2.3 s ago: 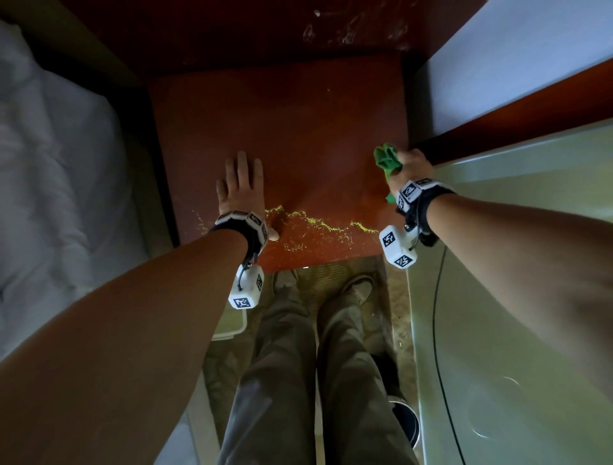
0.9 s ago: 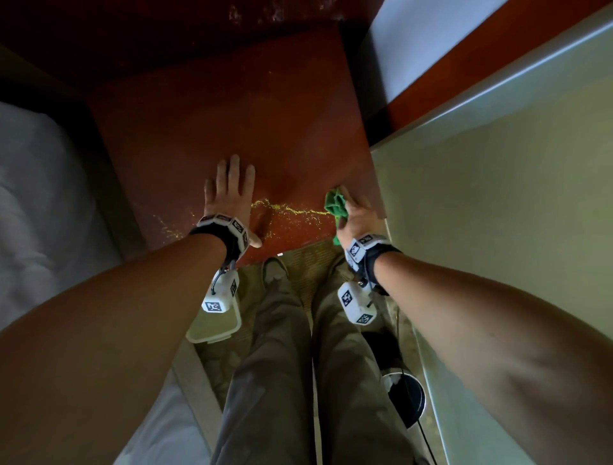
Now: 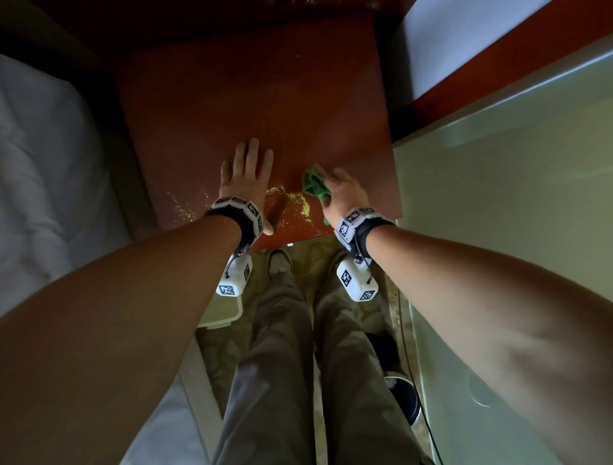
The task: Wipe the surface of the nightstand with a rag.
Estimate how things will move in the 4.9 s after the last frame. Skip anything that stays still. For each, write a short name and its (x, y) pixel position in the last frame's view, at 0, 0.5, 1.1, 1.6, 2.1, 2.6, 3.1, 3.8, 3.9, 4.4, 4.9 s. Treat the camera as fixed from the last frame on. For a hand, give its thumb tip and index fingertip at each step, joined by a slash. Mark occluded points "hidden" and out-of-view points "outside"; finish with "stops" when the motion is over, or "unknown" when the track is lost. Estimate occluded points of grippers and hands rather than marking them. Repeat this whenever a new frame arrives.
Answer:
green rag: (315, 184) (290, 177) (195, 174) (156, 154) (179, 187) (185, 190) (210, 176) (160, 208) (160, 213) (186, 220) (188, 228)
left hand: (272, 236)/(267, 149) (283, 220)/(262, 144) (182, 182)/(177, 180) (147, 161)/(136, 155) (161, 191)/(164, 182) (180, 199)/(172, 196) (190, 180)/(197, 171) (152, 219)/(148, 212) (149, 225)/(147, 215) (166, 234)/(168, 213) (180, 251)/(174, 234)
right hand: (325, 196)/(320, 174) (295, 186)/(289, 158) (192, 177)/(190, 154) (227, 166)/(210, 116) (231, 175)/(209, 119) (230, 176)/(209, 119) (229, 176)/(211, 118) (229, 177)/(205, 125) stops

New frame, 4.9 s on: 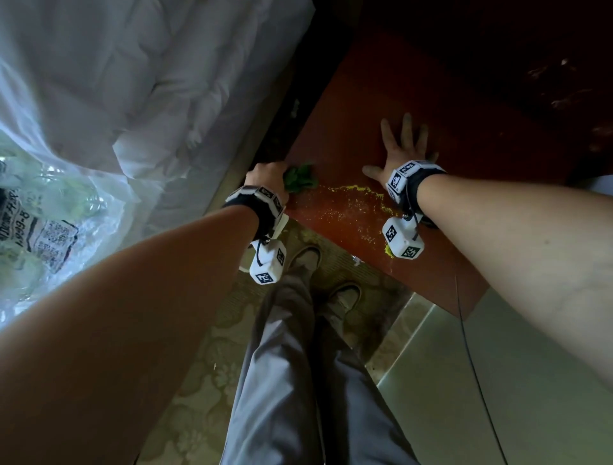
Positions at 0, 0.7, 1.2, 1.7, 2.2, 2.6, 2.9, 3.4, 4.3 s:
green rag: (300, 178) (324, 138) (333, 173) (310, 170) (330, 196) (345, 193) (333, 140) (344, 114) (351, 148)
left hand: (281, 189)/(286, 173) (312, 139)/(311, 133) (310, 172)/(322, 163) (295, 178)/(299, 159) (317, 208)/(319, 187) (334, 198)/(334, 184) (319, 142)/(319, 135) (323, 120)/(326, 113) (340, 152)/(339, 143)
right hand: (364, 172)/(383, 123) (364, 170)/(384, 123) (365, 171)/(384, 123) (364, 171)/(384, 123) (365, 169)/(384, 123) (363, 170)/(383, 124) (364, 170)/(384, 122) (365, 170)/(385, 121) (408, 187)/(429, 144)

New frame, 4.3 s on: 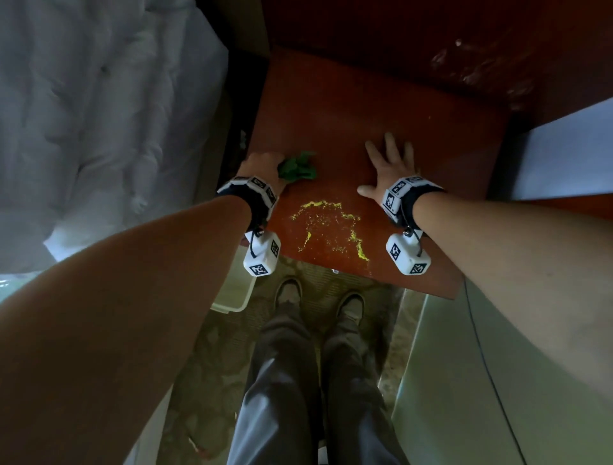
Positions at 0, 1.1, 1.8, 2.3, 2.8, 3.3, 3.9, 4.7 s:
green rag: (297, 169) (317, 168) (336, 216) (337, 203) (355, 168) (346, 171) (339, 217) (339, 230)
left hand: (287, 175)/(284, 167) (304, 175)/(305, 166) (315, 214)/(320, 197) (331, 202)/(325, 187) (291, 234)/(289, 171) (278, 261)/(284, 181) (277, 232)/(284, 178) (279, 260)/(284, 178)
right hand: (362, 190)/(369, 144) (361, 192)/(366, 143) (364, 187)/(370, 146) (332, 213)/(332, 193) (371, 170)/(360, 157) (356, 182)/(349, 165) (349, 224)/(337, 200) (350, 234)/(338, 211)

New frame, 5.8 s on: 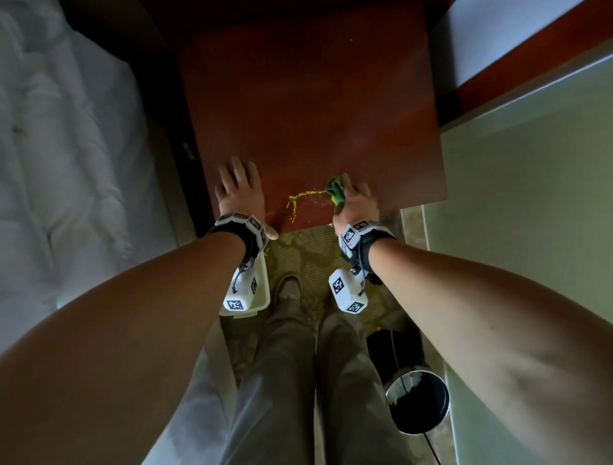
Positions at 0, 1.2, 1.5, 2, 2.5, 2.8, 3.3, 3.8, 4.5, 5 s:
green rag: (335, 191) (284, 220) (305, 259) (317, 209) (264, 218) (264, 251) (287, 230) (245, 262) hidden hidden
left hand: (278, 238)/(247, 161) (260, 243)/(235, 168) (256, 235)/(234, 167) (256, 247)/(235, 172) (244, 246)/(224, 177) (239, 231)/(228, 176) (246, 225)/(243, 201) unknown
right hand: (343, 210)/(344, 171) (301, 217)/(273, 207) (320, 249)/(295, 247) (324, 211)/(318, 194) (278, 223)/(268, 213) (274, 242)/(257, 244) (298, 224)/(295, 230) unknown

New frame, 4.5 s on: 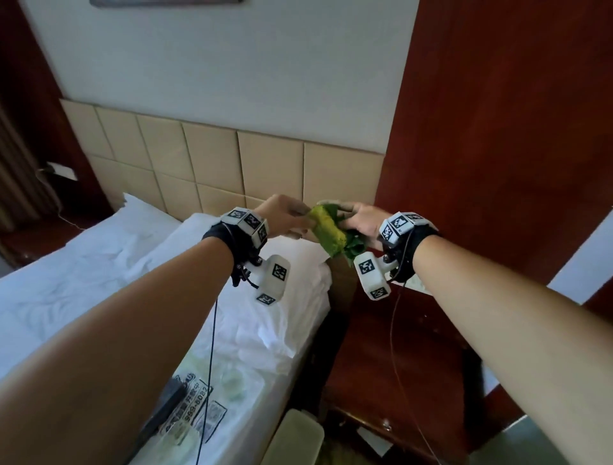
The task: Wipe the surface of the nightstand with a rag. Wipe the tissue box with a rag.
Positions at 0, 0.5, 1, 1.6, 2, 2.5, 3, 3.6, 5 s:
green rag: (333, 230) (285, 225) (307, 232) (336, 220) (326, 209) (297, 216) (245, 230) (154, 298) (163, 381)
dark speckled tissue box: (159, 412) (159, 412) (159, 412) (159, 412) (159, 412) (159, 412) (159, 412) (159, 412) (148, 418)
left hand: (313, 225)/(314, 221) (279, 192)/(265, 207) (293, 201)/(291, 205) (310, 195)/(312, 201) (319, 221)/(317, 219) (288, 232)/(288, 219) (236, 236)/(235, 230) (146, 305)/(138, 302) (134, 409)/(123, 411)
right hand: (336, 232)/(317, 212) (310, 201)/(302, 202) (316, 201)/(312, 199) (337, 216)/(336, 202) (330, 215)/(332, 200) (294, 211)/(305, 202) (241, 237)/(244, 229) (155, 296)/(152, 289) (162, 378)/(165, 376)

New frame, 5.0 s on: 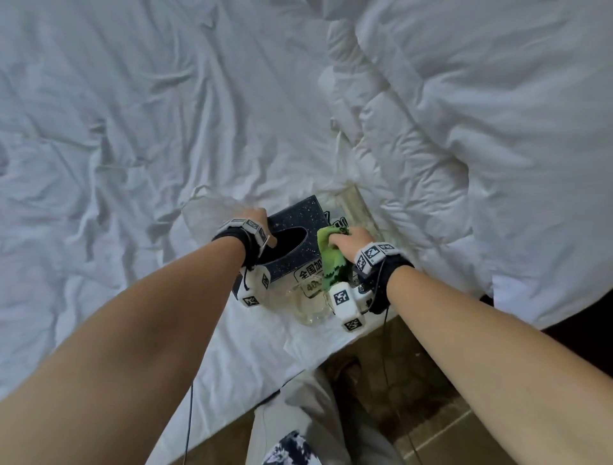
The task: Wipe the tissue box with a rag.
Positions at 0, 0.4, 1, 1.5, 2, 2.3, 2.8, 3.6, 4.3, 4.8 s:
green rag: (330, 253) (331, 247) (370, 231) hidden hidden hidden hidden hidden hidden hidden
dark speckled tissue box: (282, 244) (280, 248) (277, 232) hidden hidden hidden hidden hidden hidden hidden
left hand: (277, 244)/(261, 232) (276, 241)/(259, 221) (279, 232)/(251, 211) outside unknown
right hand: (329, 244)/(336, 248) (331, 237)/(336, 245) (367, 215)/(375, 228) unknown

